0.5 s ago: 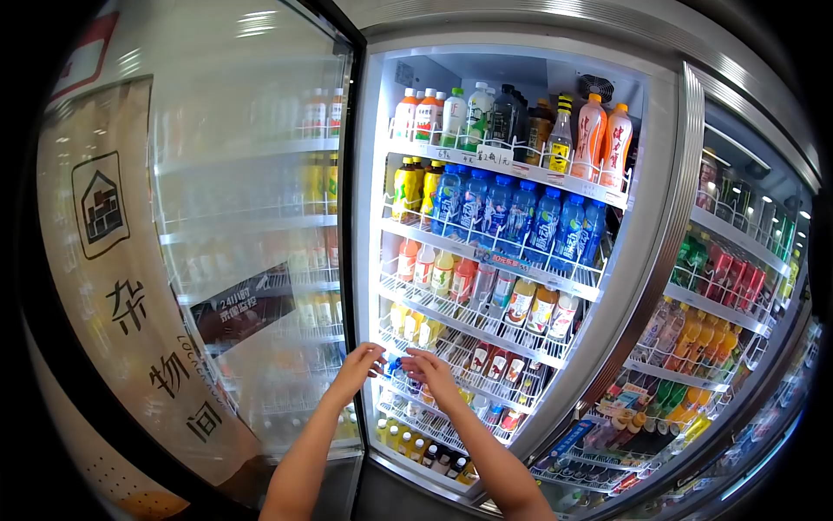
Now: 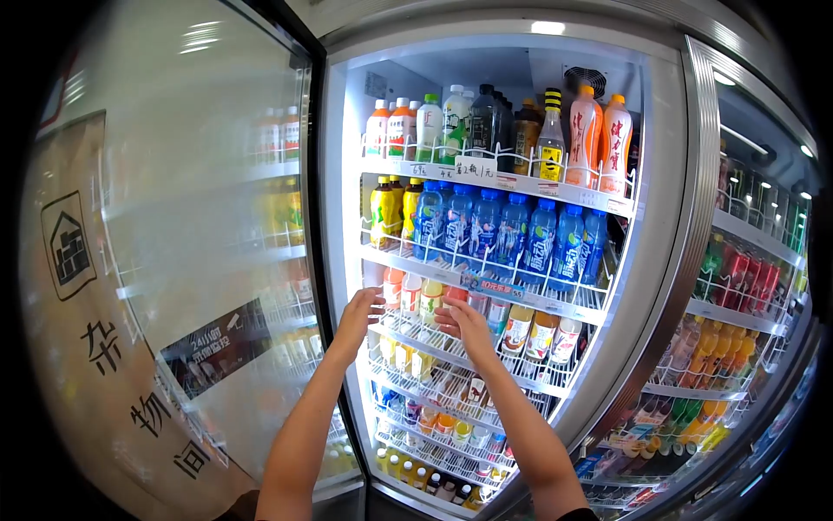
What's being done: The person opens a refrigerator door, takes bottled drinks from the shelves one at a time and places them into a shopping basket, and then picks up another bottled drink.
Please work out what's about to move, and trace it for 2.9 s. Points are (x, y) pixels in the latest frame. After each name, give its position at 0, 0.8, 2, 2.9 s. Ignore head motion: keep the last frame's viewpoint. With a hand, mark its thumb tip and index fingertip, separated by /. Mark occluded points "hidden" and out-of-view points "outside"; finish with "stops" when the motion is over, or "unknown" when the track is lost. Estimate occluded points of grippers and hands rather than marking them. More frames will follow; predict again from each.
yellow-labeled tea bottle: (381, 212) (381, 212) (369, 201) (429, 304)
left hand: (370, 293)/(382, 292) (357, 205)/(367, 208) (354, 207)/(364, 200) (427, 330)/(413, 305)
right hand: (454, 308)/(444, 299) (394, 207)/(394, 198) (366, 215)/(381, 193) (431, 308)/(442, 289)

